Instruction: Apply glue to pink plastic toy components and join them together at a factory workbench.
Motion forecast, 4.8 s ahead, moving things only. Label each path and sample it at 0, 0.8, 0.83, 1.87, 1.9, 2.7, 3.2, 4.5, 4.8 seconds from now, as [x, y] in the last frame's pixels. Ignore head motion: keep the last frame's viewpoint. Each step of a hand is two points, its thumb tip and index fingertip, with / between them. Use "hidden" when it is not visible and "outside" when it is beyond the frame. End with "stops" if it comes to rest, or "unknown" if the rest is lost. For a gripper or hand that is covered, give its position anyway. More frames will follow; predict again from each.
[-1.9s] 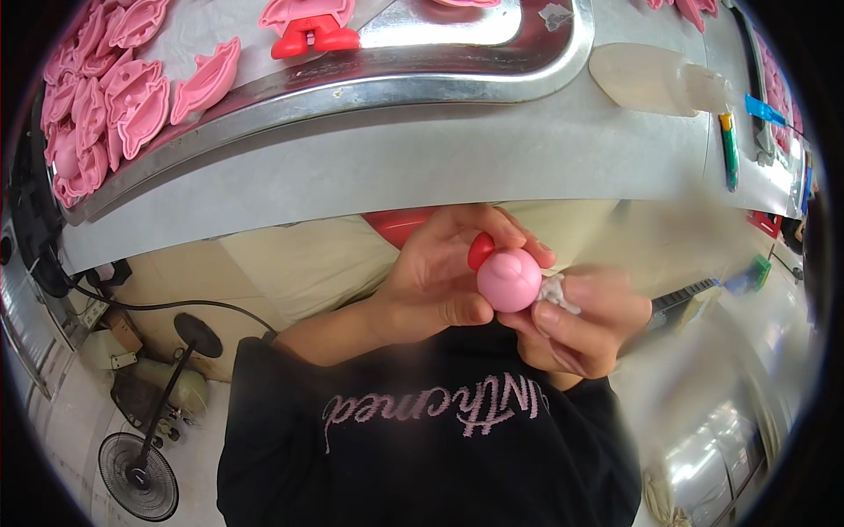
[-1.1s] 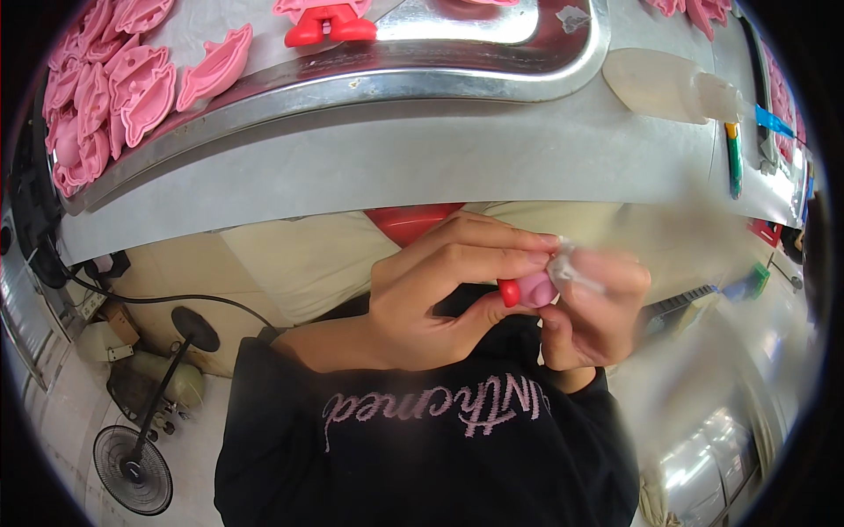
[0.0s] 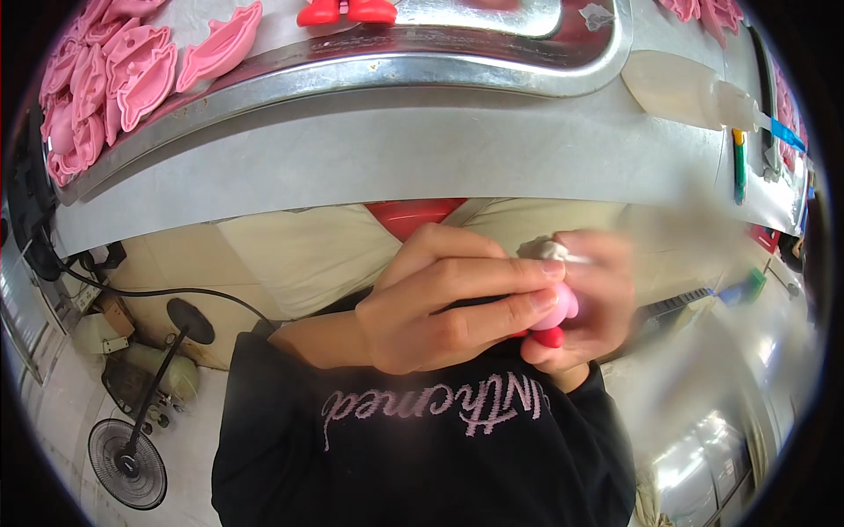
round pink toy with red feet: [554, 310] [569, 309] [570, 311] [551, 291] [555, 291] [525, 304] [524, 293] [511, 286] [530, 294]
small crumpled white tissue: [554, 253] [528, 267] [529, 269] hidden hidden [479, 302] hidden hidden hidden
left hand: [533, 318]/[545, 300] [553, 325]/[564, 316] [556, 328]/[567, 316] [530, 271]/[553, 257] [532, 270]/[556, 257] [531, 305]/[557, 279] [521, 290]/[550, 275] [517, 283]/[518, 256] [513, 294]/[542, 266]
right hand: [494, 351]/[561, 261] [551, 387]/[545, 264] [546, 389]/[545, 264] [537, 321]/[541, 229] [536, 317]/[545, 231] [513, 312]/[510, 274] [502, 294]/[494, 256] [510, 284]/[525, 234] [527, 301]/[517, 261]

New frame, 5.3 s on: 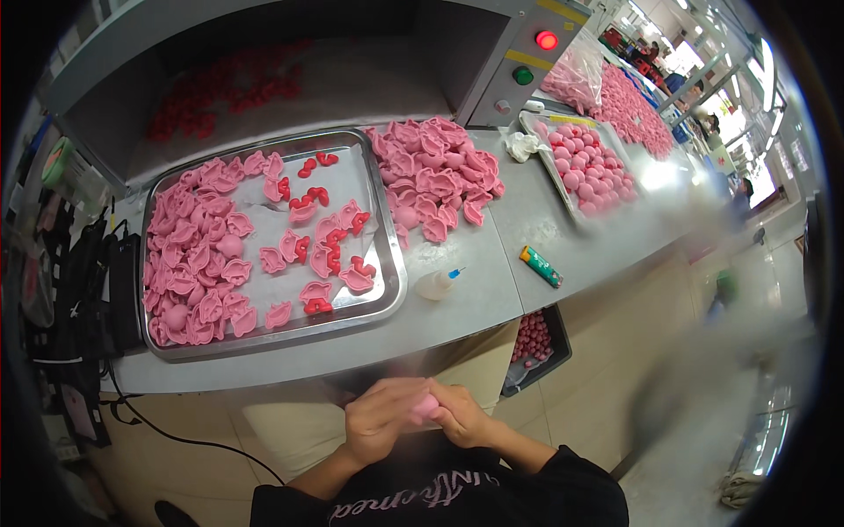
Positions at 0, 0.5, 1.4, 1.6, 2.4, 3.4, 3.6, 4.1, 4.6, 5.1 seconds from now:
round pink toy with red feet: [422, 407] [408, 403] [482, 265] stops
small crumpled white tissue: hidden hidden hidden hidden [453, 408] [426, 420] [427, 423] [417, 427] [418, 423] [426, 421]
left hand: [427, 417]/[425, 390] [410, 408]/[399, 390] [402, 401]/[408, 388] [400, 401]/[403, 390] [421, 468]/[416, 431] [384, 411]/[359, 405] [387, 404]/[360, 405] [381, 403]/[359, 403] [361, 393]/[351, 391] [358, 390]/[358, 387]
right hand: [422, 412]/[414, 392] [408, 411]/[398, 387] [480, 277]/[488, 256] [479, 281]/[488, 246] [438, 395]/[407, 427] [431, 452]/[395, 358] [429, 445]/[396, 357] [412, 449]/[425, 358] [418, 420]/[383, 385] [423, 416]/[428, 348]

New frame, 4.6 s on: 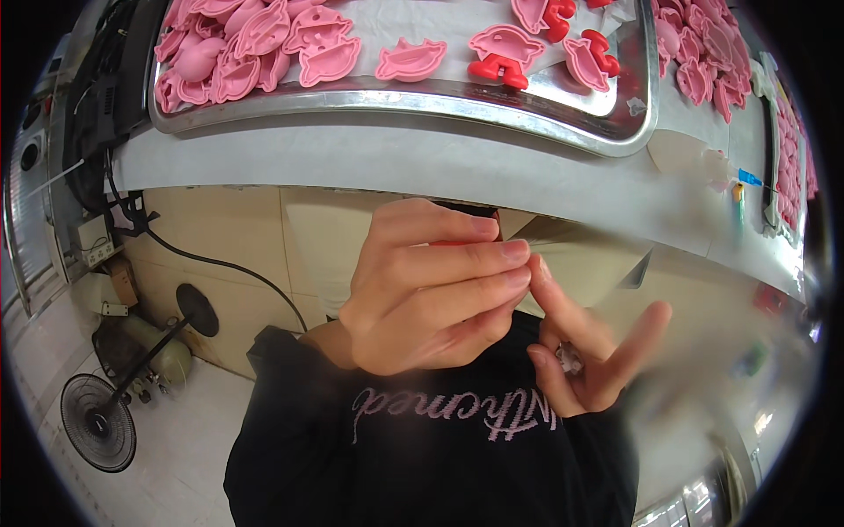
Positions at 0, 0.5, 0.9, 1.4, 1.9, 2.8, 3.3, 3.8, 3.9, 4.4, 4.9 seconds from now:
small crumpled white tissue: [570, 358] [575, 355] [574, 357] hidden hidden hidden hidden hidden [628, 360] [593, 367] [583, 346]
left hand: [510, 265]/[513, 271] [499, 253]/[518, 259] [505, 247]/[518, 262] [509, 314]/[497, 307] [494, 376]/[468, 316] [509, 404]/[512, 370] [492, 269]/[516, 256] [549, 283]/[552, 261] [547, 284]/[551, 266] [536, 275]/[548, 277] [529, 282]/[520, 282]
right hand: [551, 331]/[570, 283] [560, 328]/[658, 258] [543, 333]/[661, 270] [574, 390]/[504, 322] [549, 338]/[572, 422] [615, 353]/[584, 449] [619, 304]/[625, 291] [617, 313]/[718, 272] [612, 312]/[724, 316] [550, 315]/[708, 305] [517, 310]/[706, 279]

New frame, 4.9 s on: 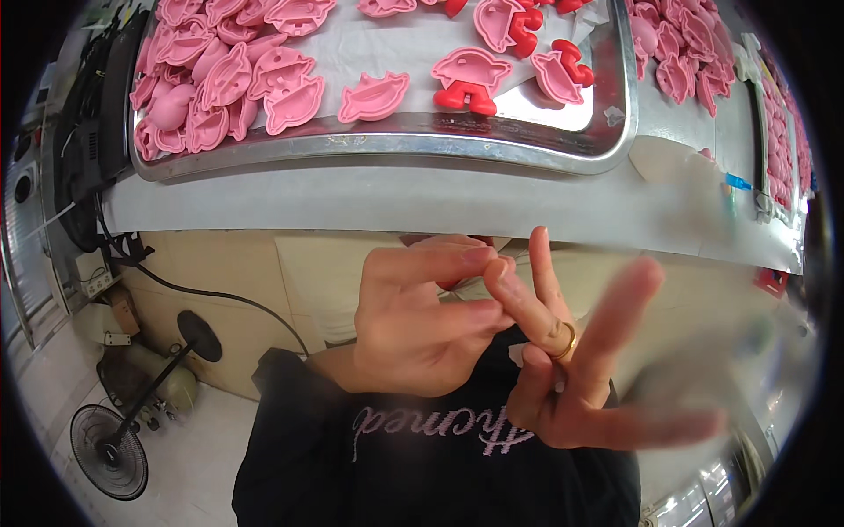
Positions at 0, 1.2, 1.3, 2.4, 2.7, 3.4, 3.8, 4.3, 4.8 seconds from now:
small crumpled white tissue: [555, 379] [533, 350] [530, 355] [572, 347] [567, 345] [554, 341] [557, 337] stops
left hand: [507, 310]/[492, 318] [488, 349]/[493, 322] [487, 342]/[486, 319] [485, 324]/[474, 337] [481, 322]/[475, 338] [478, 307]/[475, 320] [468, 296]/[475, 319] [464, 301]/[477, 324] [469, 296]/[476, 317]
right hand: [496, 340]/[680, 316] [532, 337]/[706, 299] [555, 329]/[736, 281] [557, 306]/[694, 223] [537, 300]/[632, 199] [535, 285]/[628, 204] [538, 285]/[613, 200] [535, 301]/[585, 198] [538, 292]/[601, 199]

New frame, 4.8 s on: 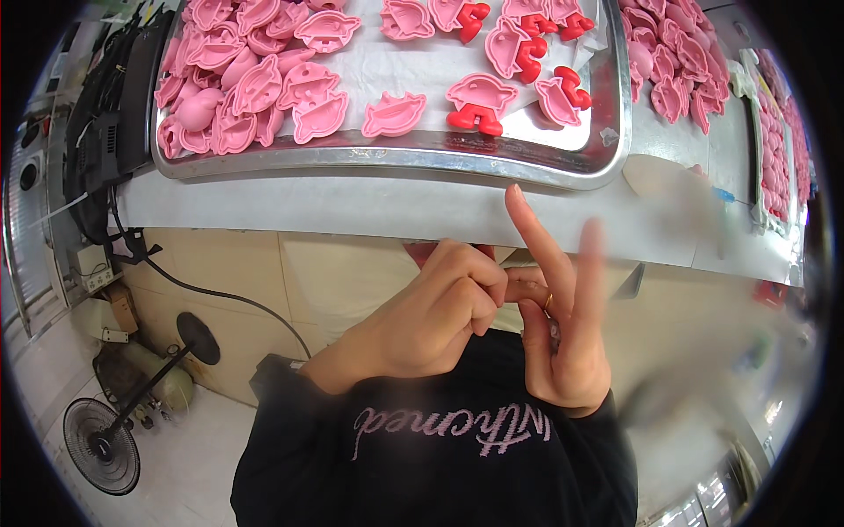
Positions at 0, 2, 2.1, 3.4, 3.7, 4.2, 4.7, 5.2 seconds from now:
small crumpled white tissue: [554, 333] hidden hidden hidden [541, 325] [520, 350] [519, 371] [510, 378]
left hand: [473, 301]/[479, 318] [469, 305]/[487, 305] [469, 305]/[487, 306] [464, 297]/[469, 311] [473, 296]/[467, 309] [486, 336]/[420, 333] [478, 372]/[406, 354] [477, 367]/[401, 352]
right hand: [538, 298]/[596, 211] [503, 306]/[513, 240] [502, 306]/[508, 241] unknown

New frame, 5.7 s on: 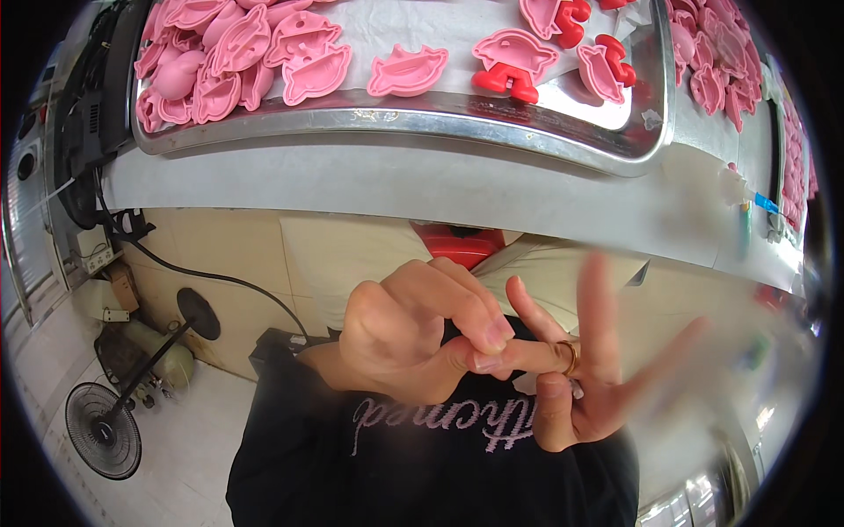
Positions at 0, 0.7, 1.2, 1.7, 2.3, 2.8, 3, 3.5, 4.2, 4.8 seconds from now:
small crumpled white tissue: [529, 383] [528, 375] [528, 350] [539, 350] [549, 365] [550, 364] [553, 356] [551, 360] [547, 366] [556, 340]
left hand: [493, 334]/[426, 314] [499, 350]/[454, 329] [487, 327]/[488, 292] [483, 318]/[483, 285] [495, 339]/[479, 303] [500, 344]/[475, 308] [502, 348]/[481, 315] [528, 377]/[518, 386] [415, 207]/[441, 285] [335, 236]/[446, 133]
right hand: [547, 381]/[700, 330] [545, 373]/[713, 304] [523, 346]/[703, 250] [524, 374]/[708, 284] [573, 369]/[726, 274] [597, 335]/[699, 232] [587, 331]/[694, 234] [578, 323]/[641, 201] [610, 301]/[620, 289] [592, 295]/[616, 263]

